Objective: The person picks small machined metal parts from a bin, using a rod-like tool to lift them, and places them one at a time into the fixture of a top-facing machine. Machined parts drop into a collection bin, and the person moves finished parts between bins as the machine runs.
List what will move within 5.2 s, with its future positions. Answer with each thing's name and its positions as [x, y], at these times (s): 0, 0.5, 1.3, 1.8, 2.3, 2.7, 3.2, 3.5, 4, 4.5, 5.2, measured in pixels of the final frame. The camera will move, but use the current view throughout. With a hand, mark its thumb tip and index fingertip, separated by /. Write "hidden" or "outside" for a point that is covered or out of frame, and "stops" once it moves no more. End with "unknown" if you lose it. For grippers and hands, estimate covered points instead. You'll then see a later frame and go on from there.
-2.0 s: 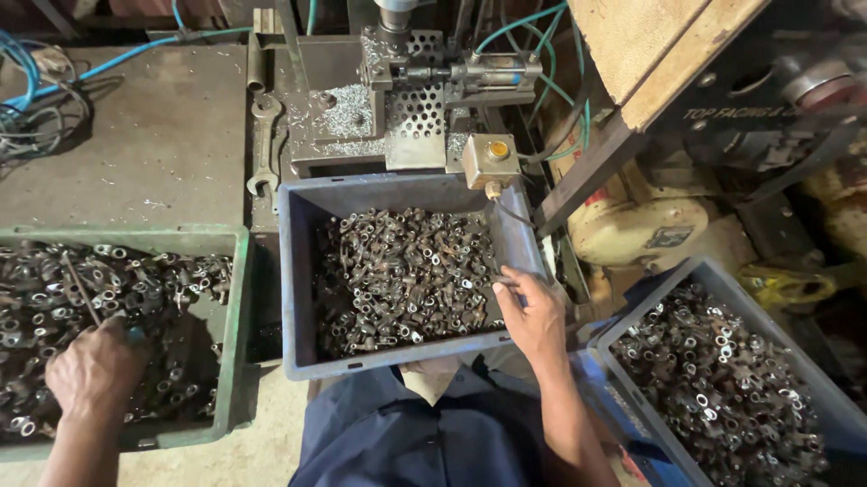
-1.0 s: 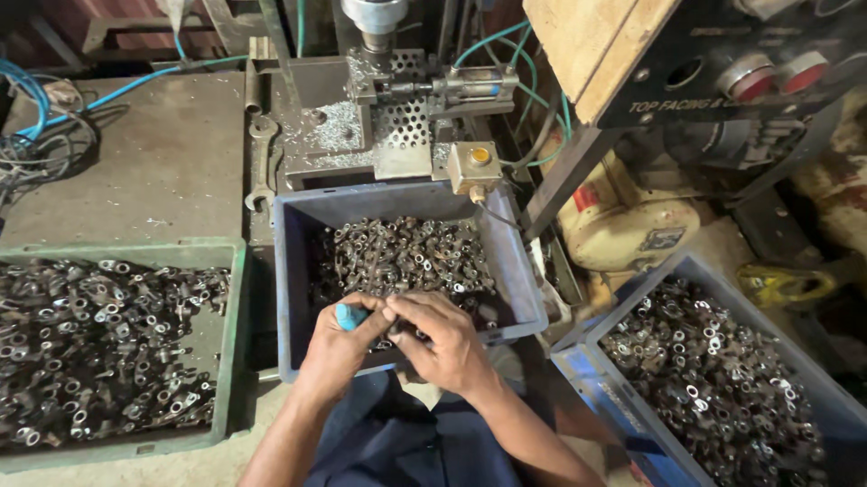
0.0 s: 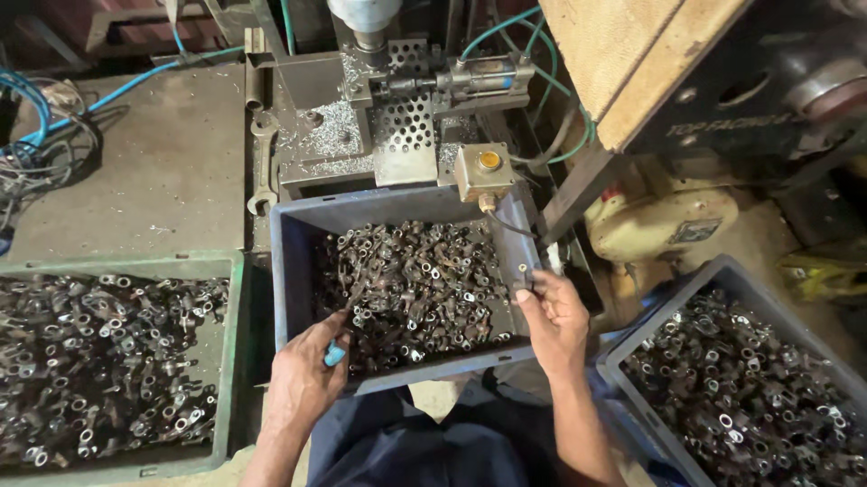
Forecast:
metal rod tool with blue handle: [347, 314] [320, 167] [333, 129] [338, 260] [335, 260] [329, 259] [189, 295] [168, 330] [180, 353] [273, 331] [357, 329]
small metal rocker part: [397, 85] [397, 85] [392, 140] hidden hidden hidden hidden hidden hidden hidden hidden
small metal rocker part: [524, 277] [518, 282] [515, 279] [418, 138] [403, 92] [394, 77] stops
small metal rocker part: hidden hidden hidden hidden hidden hidden hidden hidden hidden [301, 325] [510, 268]
left hand: [344, 340]/[340, 315] [330, 179]/[327, 158] [330, 142]/[336, 135] [338, 278]/[339, 260] [338, 280]/[338, 260] [333, 278]/[338, 254] [190, 328]/[192, 313] [182, 367]/[174, 369] [188, 385]/[184, 381] [306, 331]/[288, 323] [359, 359]/[358, 329]
right hand: [523, 295]/[532, 275] [524, 289]/[525, 276] [521, 287]/[523, 278] [438, 142]/[436, 136] [415, 85]/[418, 85] [482, 156]/[495, 141] [480, 309]/[488, 283] [479, 311]/[486, 288] [481, 311]/[488, 288] [407, 336]/[395, 325] [518, 280]/[518, 262]

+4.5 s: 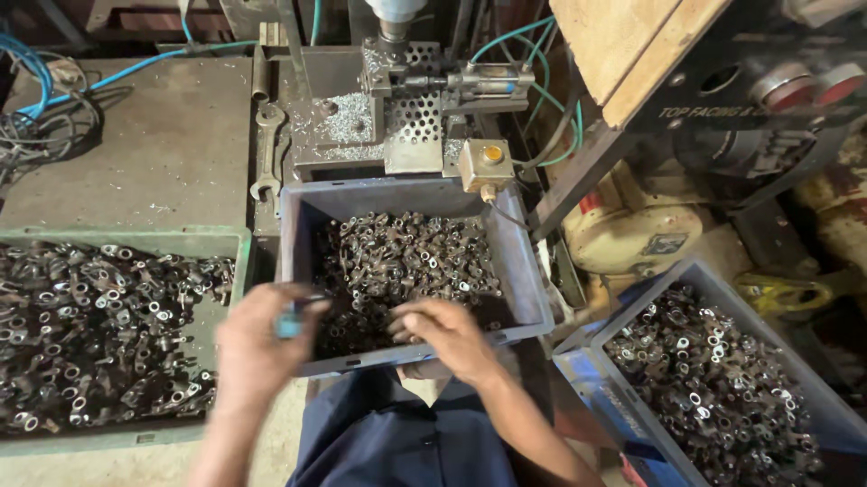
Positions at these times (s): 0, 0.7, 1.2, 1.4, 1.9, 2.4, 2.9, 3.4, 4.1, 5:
metal rod tool with blue handle: [287, 306] [363, 311] [362, 269] [354, 268] [351, 278] [354, 179] [381, 94] [350, 144] [341, 235] [328, 223]
small metal rocker part: [412, 81] [412, 81] [412, 81] [412, 81] [412, 81] [412, 81] [412, 81] [395, 148] hidden hidden
small metal rocker part: [314, 302] [502, 263] [536, 248] [542, 242] [536, 251] [523, 273] [512, 268] [516, 256] [415, 96] [415, 78]
left hand: [319, 307]/[302, 299] [363, 339]/[365, 310] [361, 325]/[362, 299] [360, 324]/[364, 284] [350, 317]/[348, 275] [358, 186]/[359, 169] [353, 100]/[356, 95] [345, 154]/[349, 139] [339, 255]/[343, 236] [330, 242]/[327, 224]
right hand: [411, 318]/[398, 309] [511, 273]/[511, 257] [542, 249]/[538, 240] [549, 229]/[531, 230] [545, 257]/[537, 256] [521, 287]/[526, 275] [513, 287]/[517, 276] [521, 268]/[520, 257] [425, 98]/[428, 98] [482, 160]/[492, 147]

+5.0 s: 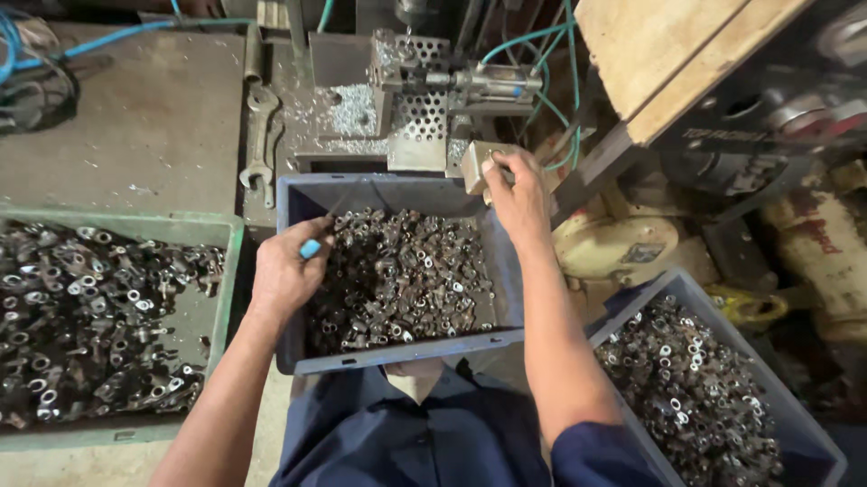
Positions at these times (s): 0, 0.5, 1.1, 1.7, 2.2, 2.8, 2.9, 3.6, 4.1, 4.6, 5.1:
metal rod tool with blue handle: [327, 221] [142, 256] [143, 262] [158, 255] [130, 254] [403, 273] [380, 274] [358, 150] [398, 92] [404, 91] [375, 79]
small metal rocker part: hidden hidden hidden hidden [196, 280] [433, 298] [448, 297] [505, 275] [509, 266] stops
left hand: [328, 240]/[325, 221] [164, 293]/[155, 286] [164, 310]/[160, 296] [193, 298]/[181, 287] [199, 280]/[183, 274] [415, 322]/[418, 299] [392, 317]/[392, 297] [359, 162]/[362, 145] [374, 87]/[362, 94] [382, 97]/[375, 96] [376, 95]/[370, 92]
right hand: [485, 165]/[495, 153] [499, 283]/[518, 261] [496, 284]/[508, 266] [492, 285]/[503, 269] [494, 283]/[506, 266] [435, 299]/[426, 284] [451, 293]/[444, 281] [506, 280]/[510, 273] [511, 281]/[512, 270] [511, 280]/[512, 267] [514, 273]/[513, 259]

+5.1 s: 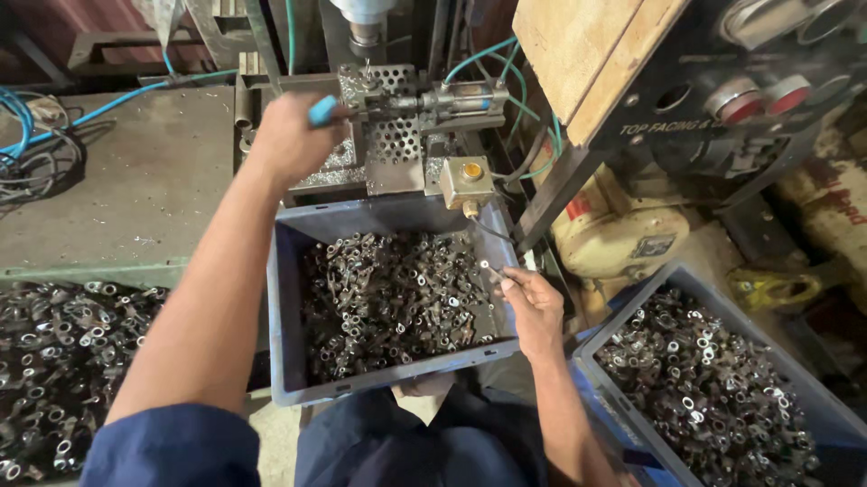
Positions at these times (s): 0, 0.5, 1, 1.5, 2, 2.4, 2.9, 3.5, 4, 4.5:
metal rod tool with blue handle: [341, 111] [331, 261] [329, 263] [329, 259] [313, 247] [174, 288] [167, 317] [165, 302] [160, 299] [240, 318]
small metal rocker part: [493, 272] [404, 155] [393, 113] [390, 104] stops
left hand: [344, 125]/[339, 123] [330, 279]/[330, 265] [330, 279]/[331, 261] [330, 275]/[330, 259] [312, 266]/[311, 248] [182, 325]/[186, 297] [179, 348]/[179, 345] [174, 336]/[179, 330] [181, 328]/[178, 329] [271, 320]/[266, 311]
right hand: [507, 283]/[505, 269] [419, 165]/[418, 159] [406, 117]/[407, 117] [408, 156]/[415, 124] [460, 194]/[477, 172] [497, 296]/[517, 265] [495, 296]/[509, 271] [495, 295]/[508, 273] [495, 294]/[507, 273] [448, 317]/[450, 292]

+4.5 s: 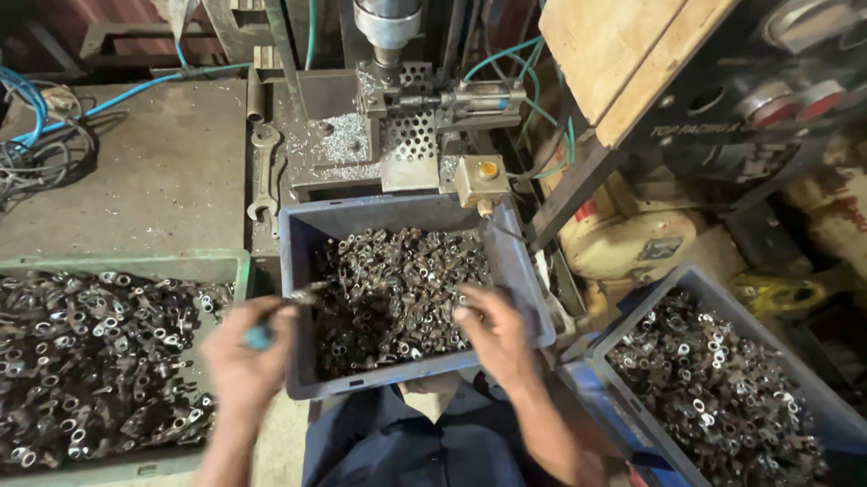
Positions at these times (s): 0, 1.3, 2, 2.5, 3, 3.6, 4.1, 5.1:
metal rod tool with blue handle: [255, 311] [344, 301] [332, 173] [389, 104] [343, 269] [341, 266] [341, 264] [140, 334]
small metal rocker part: [306, 295] [529, 269] [519, 273] [508, 279] [474, 233] [412, 110] [407, 102] [407, 102]
left hand: [285, 314]/[280, 305] [341, 360]/[335, 302] [341, 183]/[338, 172] [367, 118]/[356, 125] [340, 285]/[343, 267] [346, 282]/[347, 264] [342, 283]/[346, 258] [161, 367]/[152, 363]
right hand: [460, 315]/[462, 290] [524, 281]/[529, 260] [520, 288]/[521, 273] [514, 295]/[515, 285] [490, 242]/[483, 230] [419, 106]/[422, 107] [478, 184]/[494, 155] [500, 290]/[513, 266]

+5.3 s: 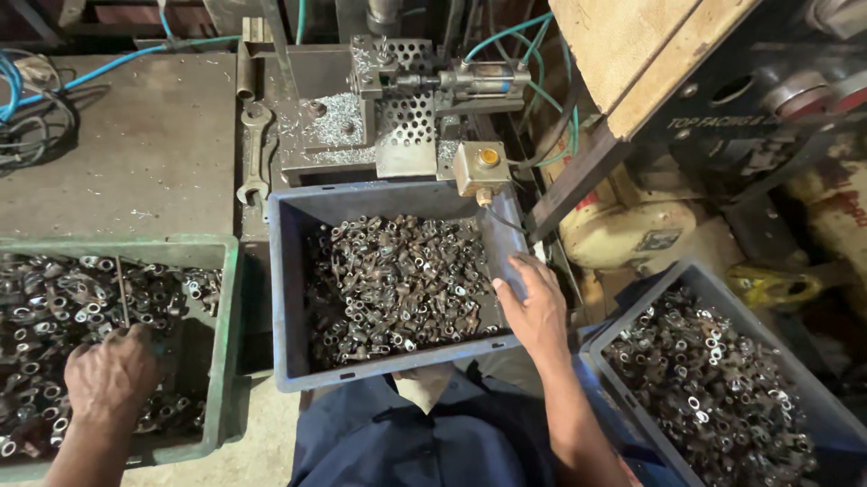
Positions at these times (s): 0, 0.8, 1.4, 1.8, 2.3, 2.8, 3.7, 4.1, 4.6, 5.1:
metal rod tool with blue handle: [126, 319] [145, 310] [367, 286] [331, 282] [326, 286] [316, 200] [379, 95] [337, 176] [333, 256] [335, 258]
small metal rocker part: [404, 81] [404, 81] [404, 81] [404, 81] [404, 81] [404, 81] [404, 81] [397, 146] hidden hidden
small metal rocker part: hidden [194, 319] [416, 307] [537, 254] [526, 266] [519, 260] [509, 266] [517, 255] [412, 119] [407, 89]
left hand: [160, 353]/[140, 348] [197, 330]/[189, 317] [393, 325]/[392, 322] [339, 321]/[342, 307] [329, 323]/[322, 288] [323, 212]/[322, 200] [352, 102]/[347, 101] [331, 192]/[340, 178] [336, 269]/[336, 253] [338, 271]/[340, 251]
right hand: [499, 281]/[513, 258] [439, 316]/[439, 288] [427, 309]/[421, 293] [527, 265]/[537, 243] [518, 275]/[531, 259] [525, 274]/[528, 264] [518, 282]/[518, 271] [524, 267]/[525, 255] [428, 122]/[429, 119] [414, 88]/[412, 88]

